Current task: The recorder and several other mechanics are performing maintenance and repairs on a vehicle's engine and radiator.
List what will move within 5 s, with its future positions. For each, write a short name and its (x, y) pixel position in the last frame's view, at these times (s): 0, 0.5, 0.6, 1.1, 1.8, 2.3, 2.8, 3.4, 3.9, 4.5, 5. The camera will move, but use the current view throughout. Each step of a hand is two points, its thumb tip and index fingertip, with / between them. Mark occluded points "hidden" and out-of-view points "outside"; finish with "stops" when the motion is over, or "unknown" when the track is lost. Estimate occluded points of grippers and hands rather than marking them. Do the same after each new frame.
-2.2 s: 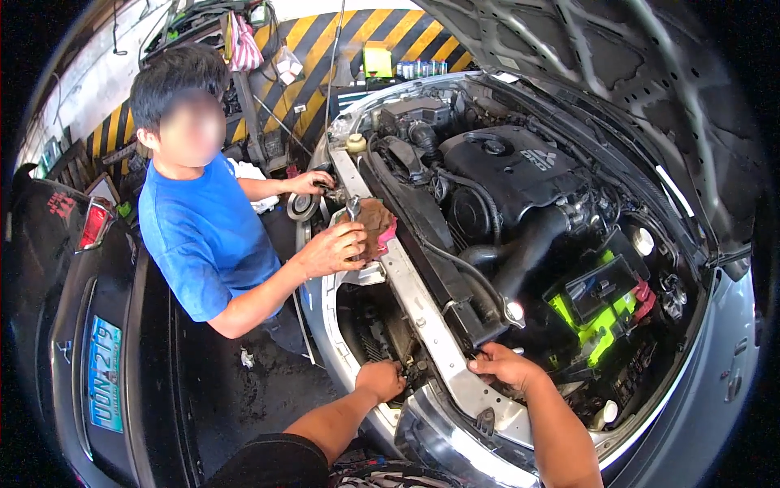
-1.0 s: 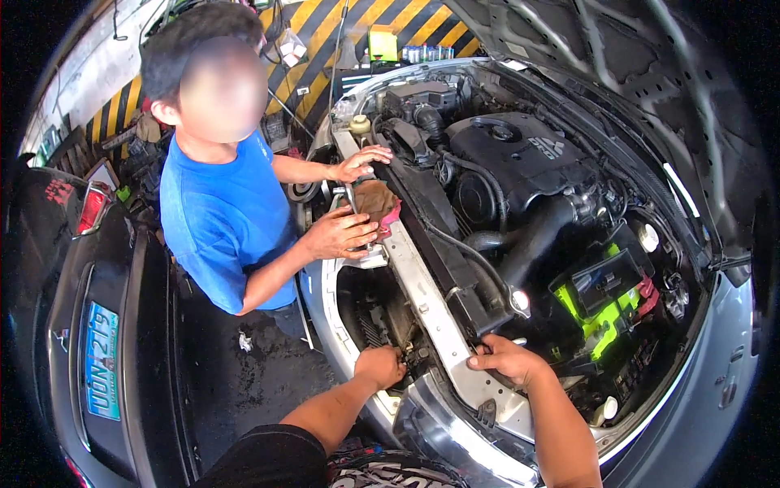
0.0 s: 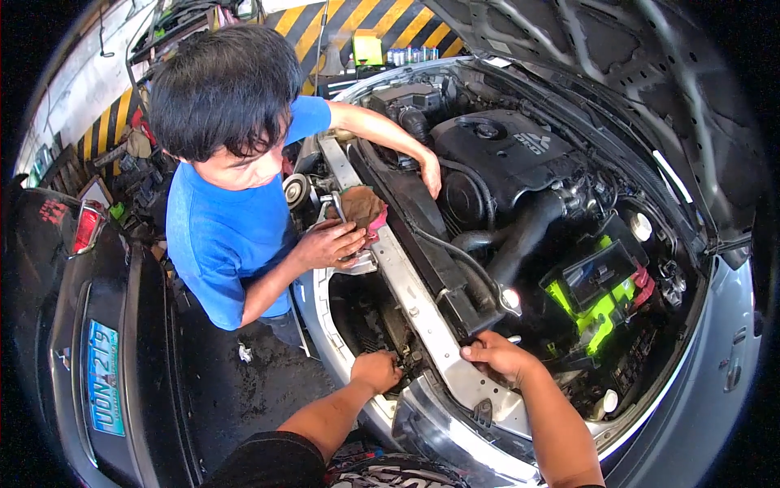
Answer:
right hand: (459, 356)/(462, 350) (464, 363)/(462, 353) (460, 365)/(460, 357) (469, 349)/(471, 357) (474, 356)/(468, 345) (472, 349)/(465, 345) (460, 354)/(462, 350) (450, 358)/(451, 339) (456, 366)/(458, 344) (460, 366)/(462, 341) (445, 363)/(453, 347)

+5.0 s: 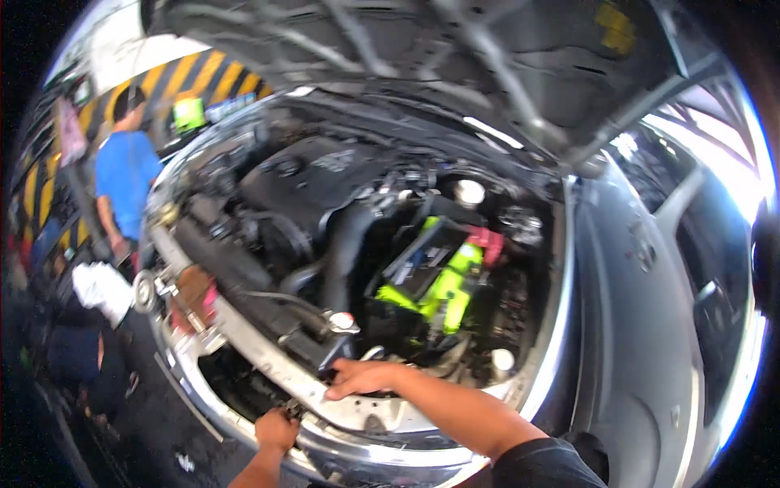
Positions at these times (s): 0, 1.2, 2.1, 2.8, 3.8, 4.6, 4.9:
right hand: (326, 398)/(333, 378) (335, 373)/(334, 368) (324, 386)/(330, 369) (330, 394)/(329, 369) stops

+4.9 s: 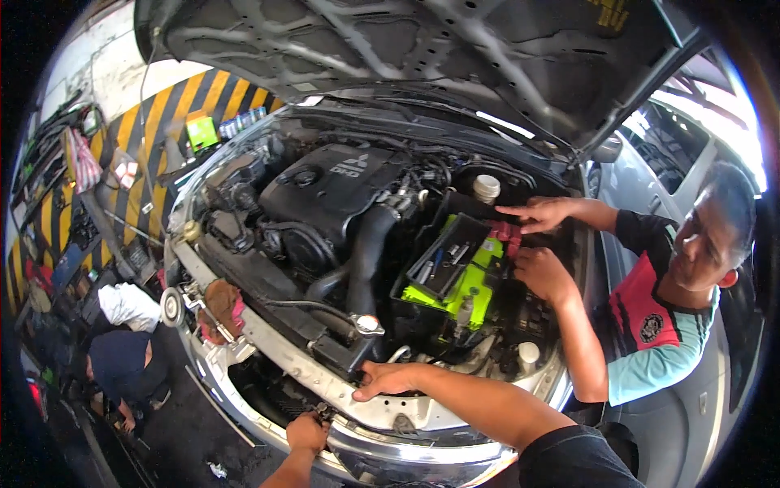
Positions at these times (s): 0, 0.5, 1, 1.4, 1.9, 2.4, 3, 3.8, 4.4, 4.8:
left hand: (327, 424)/(319, 421) (326, 424)/(319, 422) (324, 424)/(318, 422) (325, 424)/(319, 423) (326, 423)/(320, 421) (318, 433)/(313, 420) (316, 431)/(309, 413) (319, 423)/(311, 414) (284, 470)/(269, 454) outside
right hand: (354, 398)/(356, 371) (352, 398)/(347, 378) (354, 395)/(353, 375) (353, 387)/(355, 371) (354, 392)/(357, 371) (348, 397)/(357, 371) (347, 398)/(354, 370) (347, 396)/(353, 366) (350, 375)/(351, 378) (379, 373)/(380, 368)

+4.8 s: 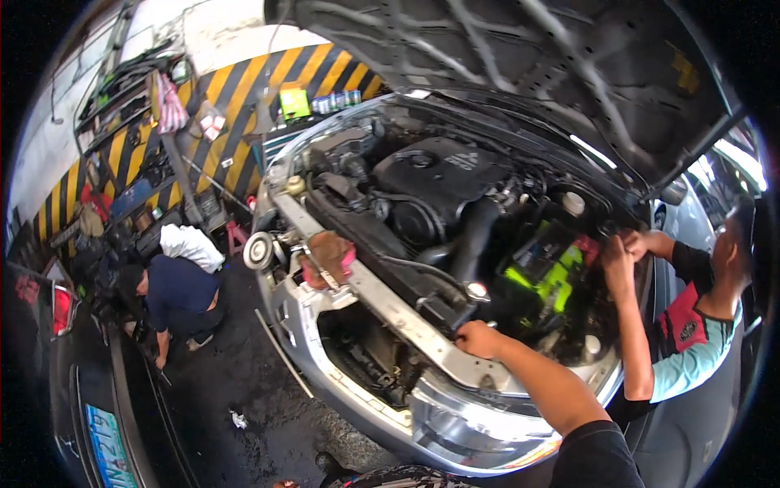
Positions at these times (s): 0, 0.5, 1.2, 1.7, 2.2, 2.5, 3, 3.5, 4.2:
metal combination wrench: hidden hidden (383, 234) (310, 208) (273, 221) (285, 197) (286, 186) (310, 186) hidden
left hand: (293, 465)/(288, 461) (239, 446)/(242, 448) (209, 387)/(211, 391) (206, 320)/(208, 320) (255, 174)/(258, 175) (298, 179)/(307, 183) (311, 192)/(317, 215) (314, 185)/(317, 213) (321, 187)/(317, 216)
right hand: (460, 343)/(461, 340) (505, 329)/(508, 327) (390, 247)/(388, 232) (305, 219)/(309, 216) (265, 219)/(272, 226) (278, 196)/(283, 201) (289, 182)/(293, 183) (310, 183)/(316, 180) (312, 191)/(318, 189)

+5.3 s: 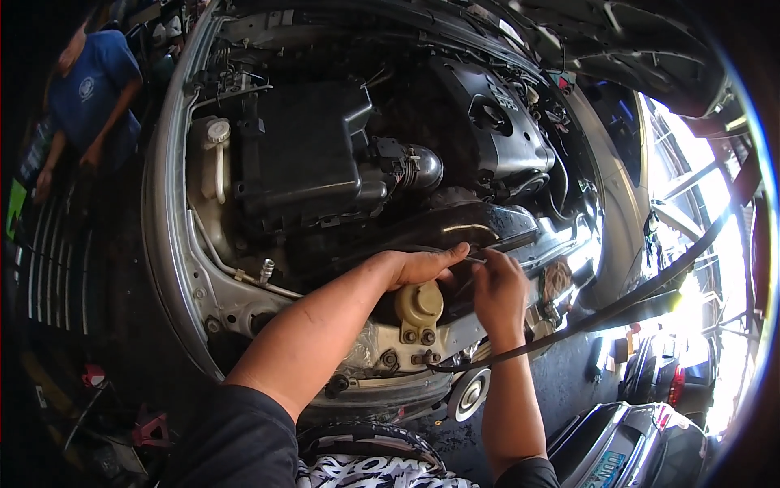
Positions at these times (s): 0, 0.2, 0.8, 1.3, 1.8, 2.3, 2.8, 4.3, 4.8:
metal combination wrench: (477, 260) (476, 260) (476, 259) (482, 265) (475, 262) (472, 262) (481, 269) (519, 323) (527, 390)
left hand: (468, 241)/(452, 281) (458, 238)/(449, 288) (465, 238)/(453, 284) (469, 239)/(451, 280) (470, 244)/(446, 286) (468, 246)/(441, 286) (466, 246)/(440, 286) (435, 300)/(426, 304) (410, 294)/(403, 299)
right hand: (477, 267)/(484, 255) (458, 274)/(460, 259) (480, 267)/(486, 253) (505, 265)/(505, 255) (486, 275)/(487, 260) (477, 270)/(479, 253) (477, 281)/(485, 258) (523, 325)/(539, 311) (537, 383)/(548, 372)

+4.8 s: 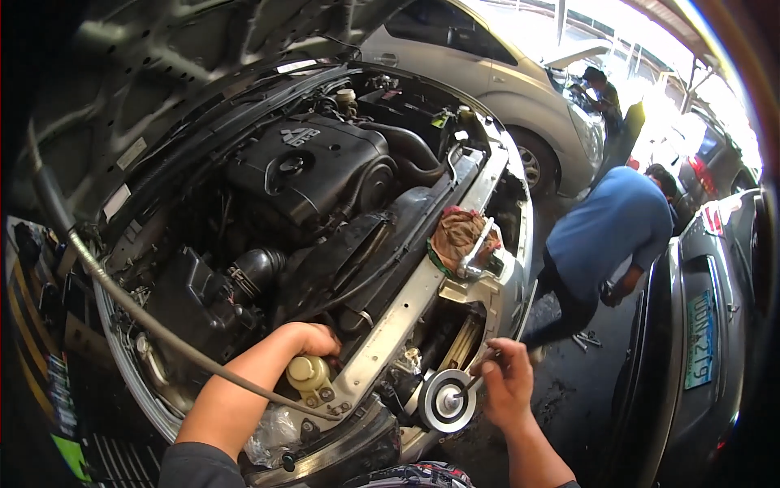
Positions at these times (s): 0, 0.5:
metal combination wrench: (477, 377) (492, 355)
right hand: (485, 362)/(489, 343) (487, 335)/(485, 309)

